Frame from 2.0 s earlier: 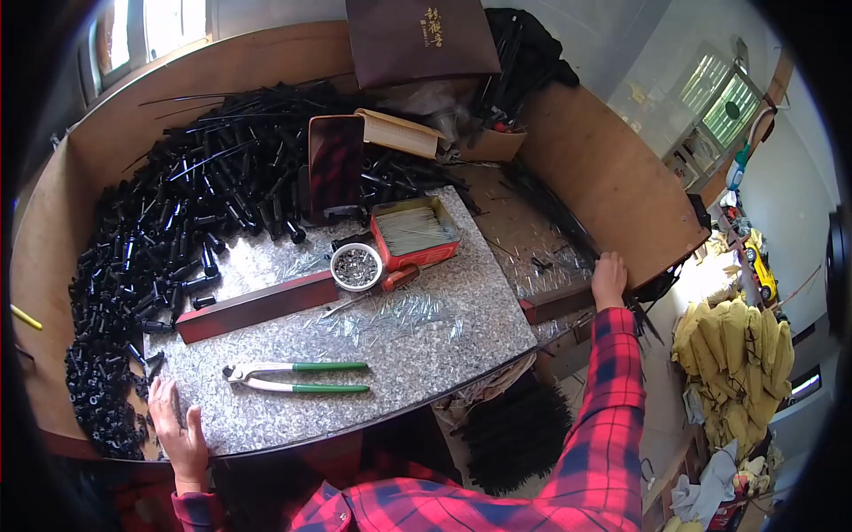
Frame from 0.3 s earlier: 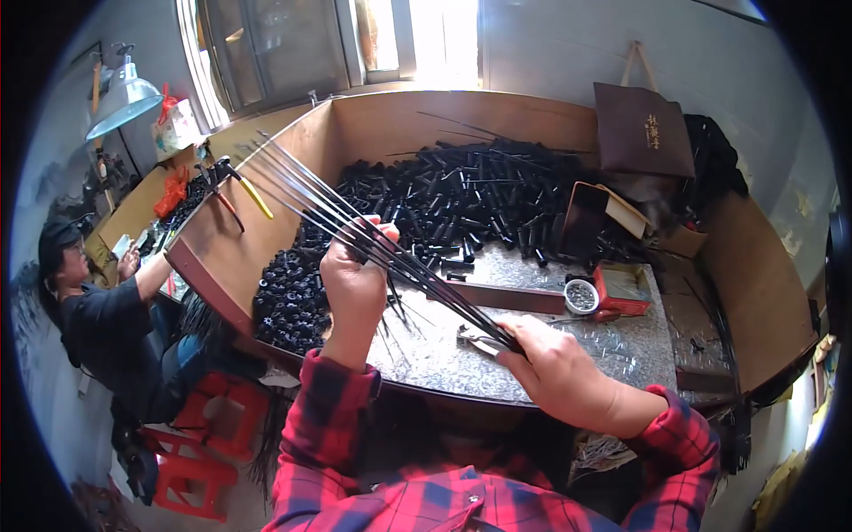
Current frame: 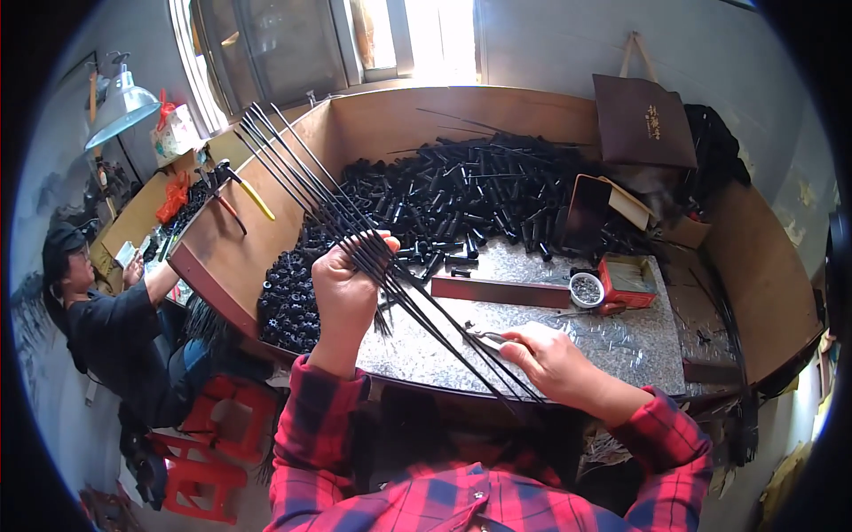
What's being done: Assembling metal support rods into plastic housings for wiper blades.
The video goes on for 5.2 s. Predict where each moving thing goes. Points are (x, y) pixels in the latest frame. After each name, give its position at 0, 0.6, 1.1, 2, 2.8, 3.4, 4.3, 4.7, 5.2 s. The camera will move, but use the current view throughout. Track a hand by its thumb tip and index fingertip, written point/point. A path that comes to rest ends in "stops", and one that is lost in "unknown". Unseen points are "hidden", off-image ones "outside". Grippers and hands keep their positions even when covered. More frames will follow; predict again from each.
bundle of thin black metal rods: (373, 259) (372, 288) (375, 290) (411, 278) (452, 278) (469, 325) (486, 345) (486, 348) (485, 331)
single thin black metal rod: hidden hidden (736, 350) (755, 310) hidden hidden hidden hidden hidden
left hand: (389, 249)/(390, 237) (386, 268)/(390, 249) (395, 272)/(395, 259) (433, 265)/(432, 250) (471, 266)/(472, 253) (486, 325)/(501, 308) (482, 408)/(506, 370) (492, 412)/(503, 362) (483, 394)/(504, 366)
right hand: (506, 359)/(512, 336) (584, 349)/(599, 339) (742, 360)/(740, 363) (751, 330)/(751, 332) (527, 374)/(509, 378) (498, 420)/(499, 426) (511, 435)/(500, 417) (519, 360)/(514, 355) (493, 330)/(483, 318)

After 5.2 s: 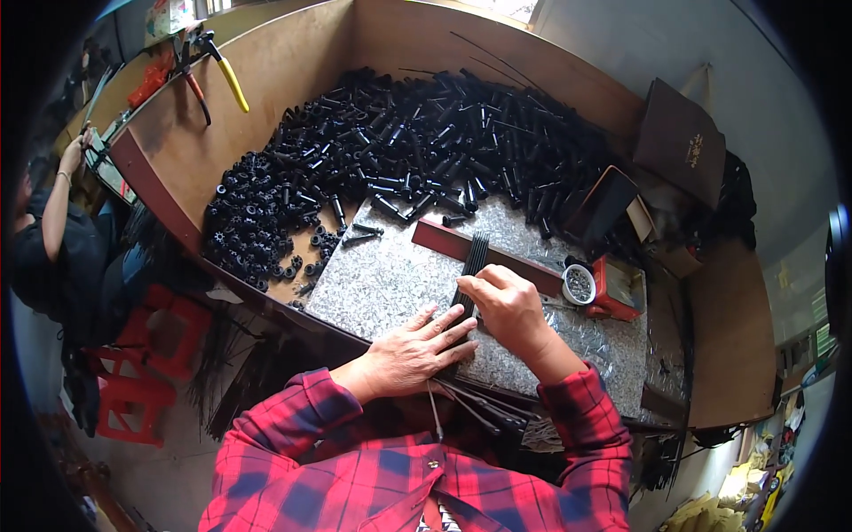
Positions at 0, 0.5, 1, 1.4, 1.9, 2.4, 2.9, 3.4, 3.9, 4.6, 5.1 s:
left hand: (445, 369)/(476, 344) (453, 394)/(478, 340) (454, 394)/(476, 340) (450, 392)/(472, 332) (448, 391)/(474, 334) (447, 388)/(469, 325) stops
right hand: (474, 302)/(466, 285) (504, 243)/(486, 224) (509, 242)/(490, 222) (562, 245)/(556, 226) (611, 261)/(610, 255) (616, 292)/(617, 285) (633, 288)/(633, 283) (525, 258)/(517, 248) (507, 254)/(495, 237) (513, 253)/(510, 246) (496, 249)/(495, 242)

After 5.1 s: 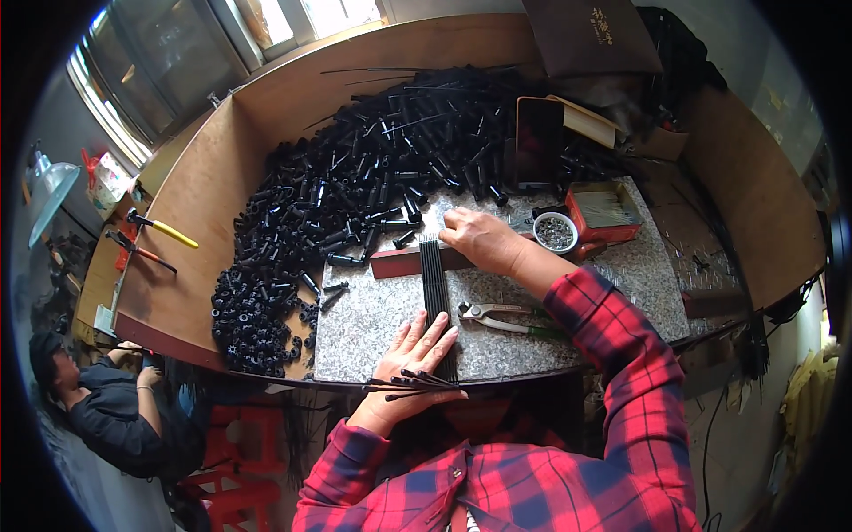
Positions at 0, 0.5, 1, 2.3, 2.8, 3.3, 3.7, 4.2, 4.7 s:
right hand: (455, 244)/(452, 238) (563, 184)/(565, 183) (617, 211)/(617, 204) (487, 227)/(471, 218) (477, 238)/(473, 234) (470, 239)/(466, 236) (463, 239)/(460, 236) (457, 240)/(449, 233) (518, 201)/(500, 188)

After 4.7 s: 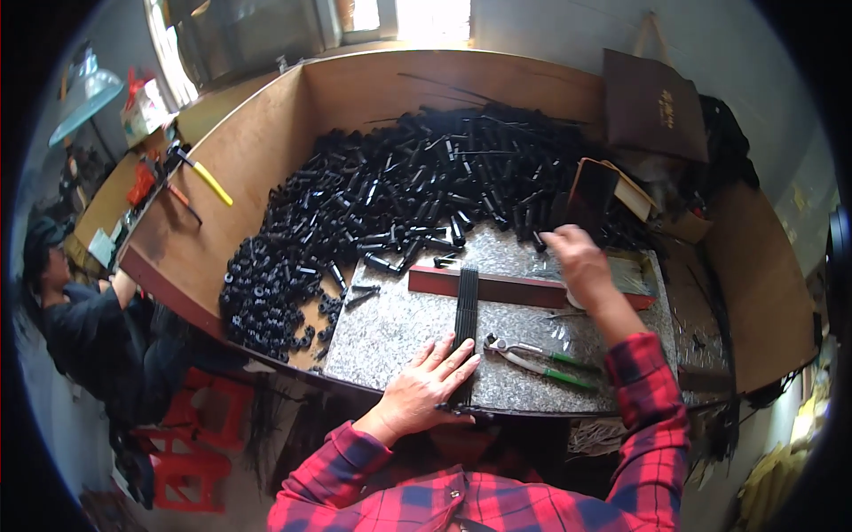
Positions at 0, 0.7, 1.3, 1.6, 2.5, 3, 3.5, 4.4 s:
bundle of thin black metal rods: (465, 332) (463, 351) (463, 365) (469, 361) (472, 364) (476, 371) (476, 378) (476, 392)
left hand: (471, 418)/(476, 356) (479, 434)/(493, 362) (486, 371)/(499, 350) (492, 363)/(505, 345) (495, 375)/(507, 355) (495, 386)/(506, 364) (490, 393)/(504, 375) (507, 433)/(516, 392)
right hand: (563, 253)/(550, 236) (638, 284)/(638, 276) (618, 278)/(612, 270) (575, 362)/(552, 346) (573, 372)/(546, 353) (577, 376)/(566, 358) (564, 398)/(553, 385) (515, 421)/(509, 385)

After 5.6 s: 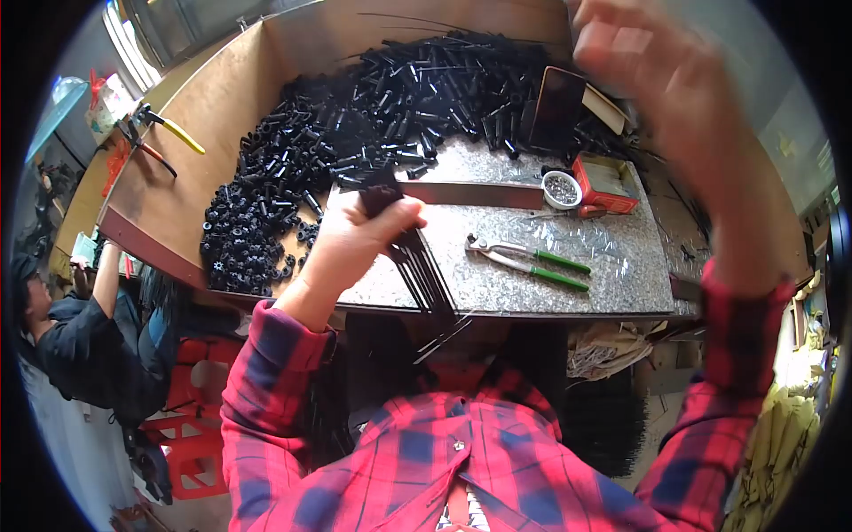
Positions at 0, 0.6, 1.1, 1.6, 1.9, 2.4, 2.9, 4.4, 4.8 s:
bundle of thin black metal rods: (393, 219) (423, 286) (562, 219) (577, 202) (574, 208) (570, 220) (495, 285) (470, 310) (465, 322)
black plastic housing: hidden hidden hidden hidden hidden hidden hidden (331, 168) (348, 202)
left hand: (413, 200)/(415, 210) (395, 265)/(414, 262) (503, 378)/(520, 375) (430, 353)/(433, 333) (439, 353)/(450, 339) (450, 359)/(463, 348) (425, 338)/(428, 330) (331, 168)/(327, 164) (345, 196)/(343, 190)
right hand: (587, 57)/(596, 54) (514, 269)/(472, 260) (578, 172)/(546, 204) (549, 188)/(542, 220) (555, 180)/(544, 220) (518, 248)/(517, 267) (459, 323)/(467, 328) (459, 282)/(460, 298) (451, 283)/(453, 295)

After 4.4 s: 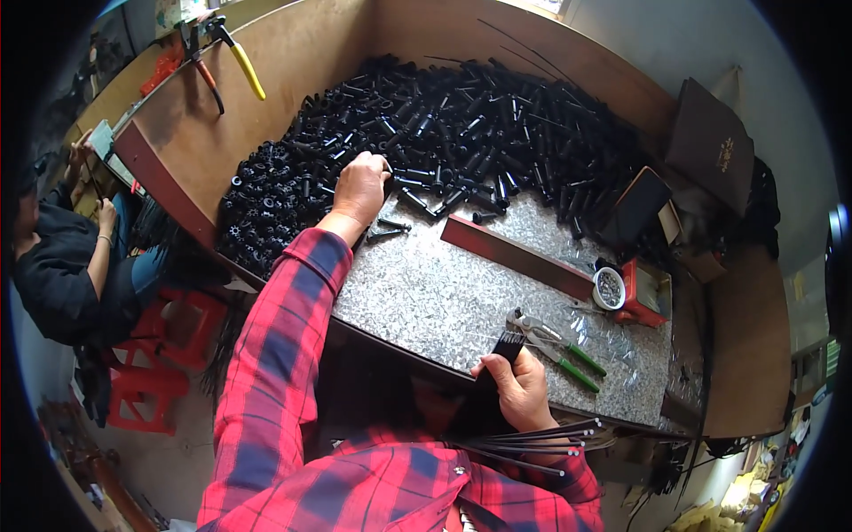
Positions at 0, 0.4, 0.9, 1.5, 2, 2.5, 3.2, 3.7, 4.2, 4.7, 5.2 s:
bundle of thin black metal rods: (490, 383) (481, 393) (475, 392) (474, 391) (474, 389) (472, 388) (470, 386) (466, 384) stops
black plastic housing: (385, 174) (406, 233) (440, 291) (464, 312) (452, 319) (457, 302) (464, 302) (454, 299) (460, 302) stops
left hand: (386, 174)/(382, 168) (405, 226)/(404, 218) (443, 287)/(446, 268) (478, 318)/(480, 300) (452, 299)/(466, 279) (450, 297)/(460, 279) (457, 296)/(467, 273) (447, 297)/(457, 272) (451, 300)/(461, 277) (454, 301)/(465, 281) (454, 302)/(465, 283)
right hand: (489, 355)/(482, 367) (481, 353)/(477, 362) (481, 353)/(470, 361) (477, 353)/(469, 358) (479, 352)/(469, 360) (477, 348)/(466, 353) (472, 346)/(460, 357) stops

